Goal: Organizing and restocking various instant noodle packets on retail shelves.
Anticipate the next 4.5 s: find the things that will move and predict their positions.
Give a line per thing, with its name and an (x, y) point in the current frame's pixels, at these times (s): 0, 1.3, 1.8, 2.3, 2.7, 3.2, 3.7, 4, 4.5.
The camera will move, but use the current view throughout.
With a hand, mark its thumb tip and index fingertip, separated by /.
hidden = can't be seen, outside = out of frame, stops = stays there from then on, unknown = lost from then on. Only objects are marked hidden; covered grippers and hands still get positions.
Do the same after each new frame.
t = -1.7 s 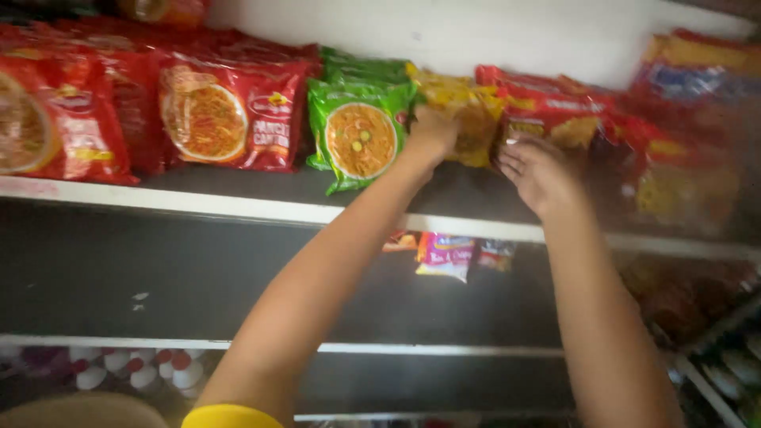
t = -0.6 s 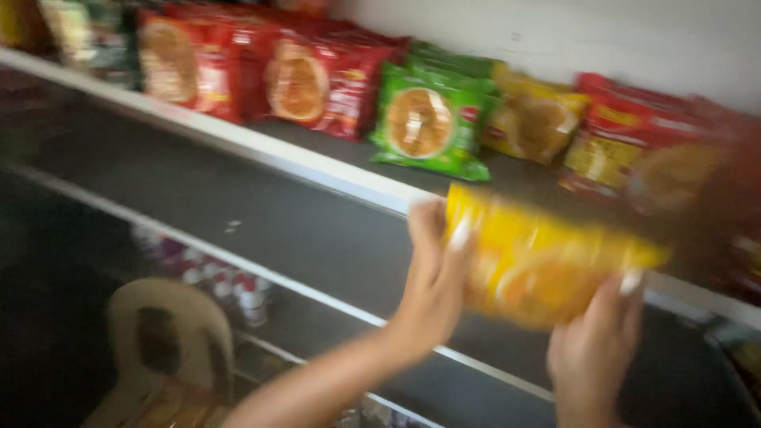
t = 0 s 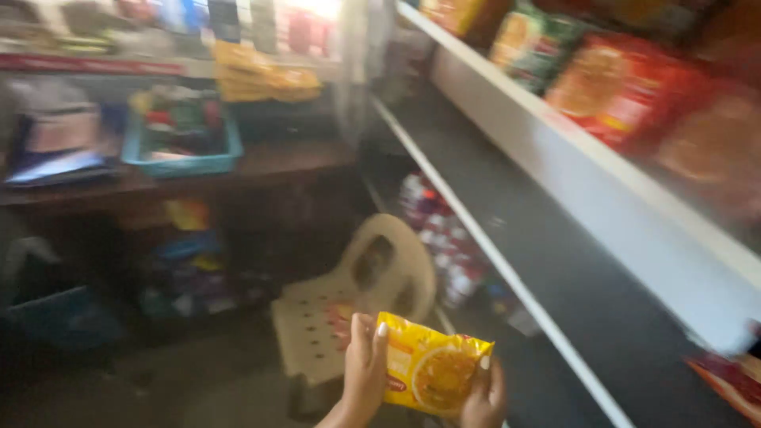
yellow instant noodle packet: (432, 366) (277, 141) (290, 60) (293, 67) stops
left hand: (382, 327)/(383, 328) (242, 121)/(243, 113) (275, 53)/(258, 30) (283, 61)/(279, 56) (302, 59)/(302, 52) (361, 122)/(372, 111) (449, 299)/(480, 288) (561, 370)/(608, 362) outside
right hand: (485, 360)/(474, 353) (310, 123)/(313, 129) (302, 63)/(314, 58) (303, 68)/(308, 62) (322, 78)/(328, 73) (388, 170)/(398, 165) (483, 420)/(498, 418) outside outside

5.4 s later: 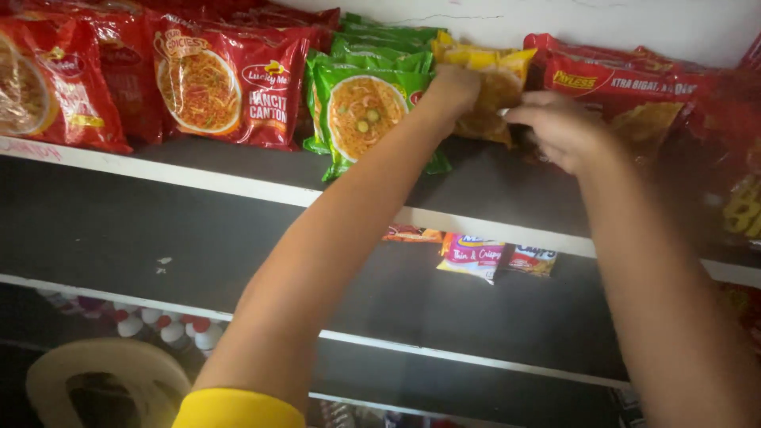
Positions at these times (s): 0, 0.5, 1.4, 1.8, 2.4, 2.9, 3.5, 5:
yellow instant noodle packet: (487, 92) (595, 101) outside outside outside outside outside hidden
left hand: (486, 74)/(492, 75) (495, 104)/(459, 52) unknown
right hand: (508, 113)/(507, 102) (606, 178)/(649, 123) outside outside outside outside outside (343, 407)/(341, 383)

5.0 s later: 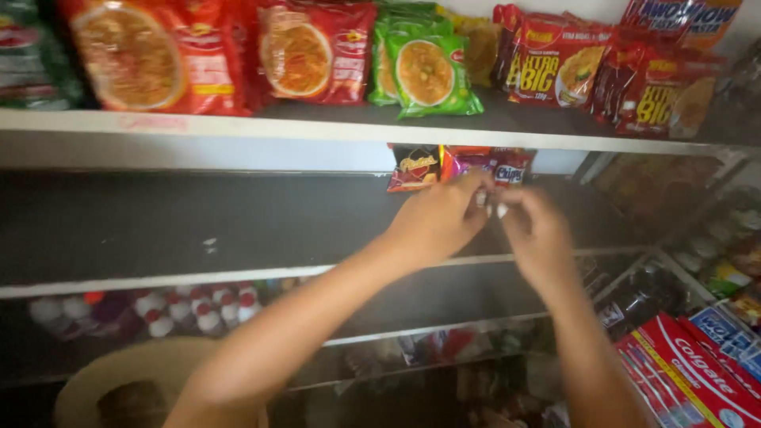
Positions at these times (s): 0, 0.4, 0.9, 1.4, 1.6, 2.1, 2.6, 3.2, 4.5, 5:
yellow instant noodle packet: (478, 49) (478, 49) (495, 36) (514, 35) (578, 15) (571, 155) outside outside outside hidden
left hand: (479, 209)/(485, 183) (557, 0)/outside (479, 13)/outside (483, 2)/outside outside (491, 157)/(470, 158) outside unknown
right hand: (504, 208)/(499, 196) (549, 75)/(548, 62) (505, 27)/(494, 6) (521, 23)/(515, 14) (562, 13)/outside (562, 145)/(558, 116) outside outside outside outside

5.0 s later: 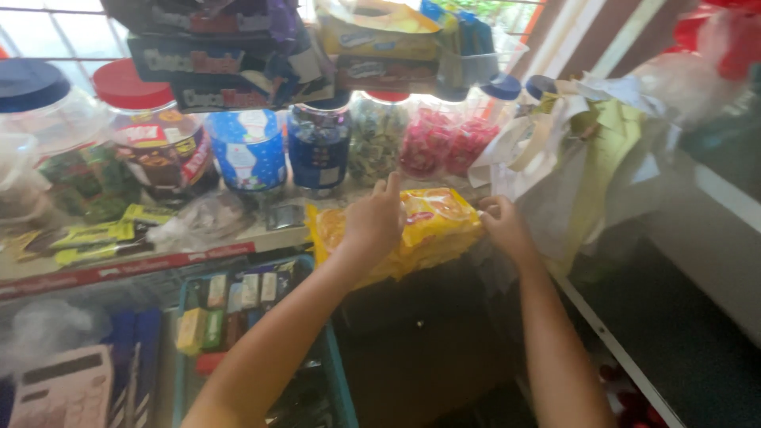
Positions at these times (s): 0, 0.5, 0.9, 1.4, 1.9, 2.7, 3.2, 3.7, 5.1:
left hand: (403, 210)/(396, 186) (613, 368)/(629, 343) outside unknown
right hand: (483, 214)/(485, 203) (613, 369)/(616, 352) outside unknown

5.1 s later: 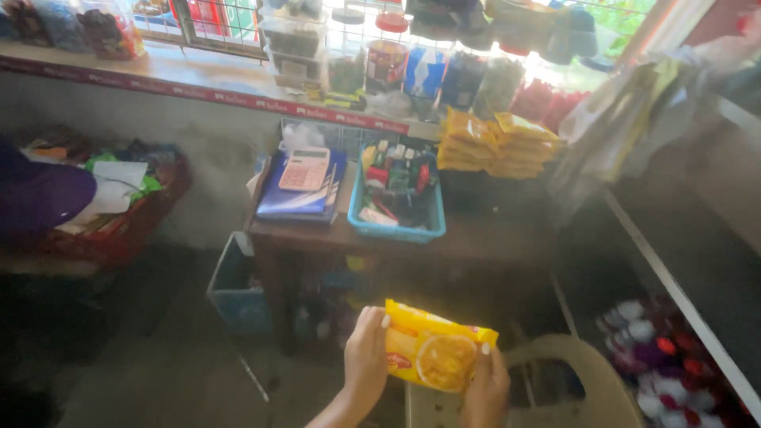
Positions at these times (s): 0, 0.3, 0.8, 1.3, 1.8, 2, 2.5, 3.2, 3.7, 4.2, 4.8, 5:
yellow instant noodle packet: (436, 348) (462, 264) (473, 138) (479, 130) (476, 120) stops
left hand: (385, 320)/(388, 323) (419, 220)/(428, 224) (443, 95)/(451, 100) (465, 114)/(455, 102) (460, 94)/(451, 79) (489, 106)/(487, 90) (588, 227)/(603, 210) outside unknown
right hand: (483, 346)/(469, 337) (503, 249)/(496, 245) (500, 120)/(504, 111) (498, 107)/(498, 107) (502, 104)/(504, 103) (520, 115)/(524, 112) (626, 293)/(631, 288) outside unknown

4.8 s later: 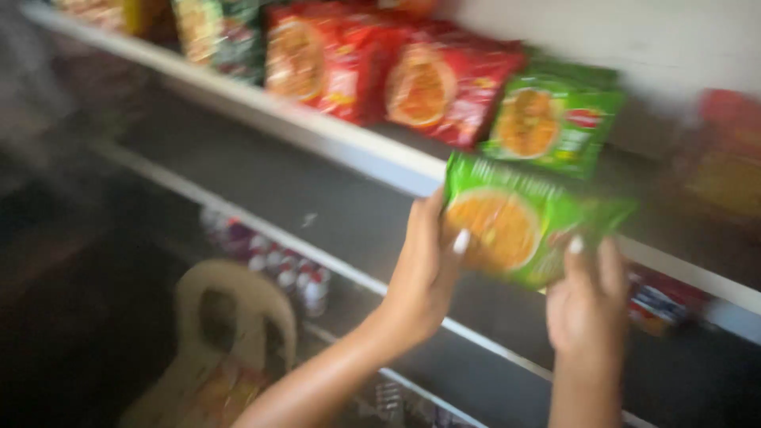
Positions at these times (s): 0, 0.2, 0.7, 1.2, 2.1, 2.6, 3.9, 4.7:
light green instant noodle packet: (529, 226) (398, 301) outside outside outside outside outside hidden
left hand: (458, 242)/(448, 191) (341, 308)/(341, 280) outside outside (36, 259)/(11, 255) (33, 264)/(1, 261) (230, 325)/(239, 312) (499, 162)/(497, 120)
right hand: (575, 245)/(577, 224) (455, 284)/(451, 262) (178, 356)/(173, 351) outside (71, 221)/(72, 211) (67, 216)/(60, 206) (345, 365)/(349, 353) (577, 170)/(621, 140)

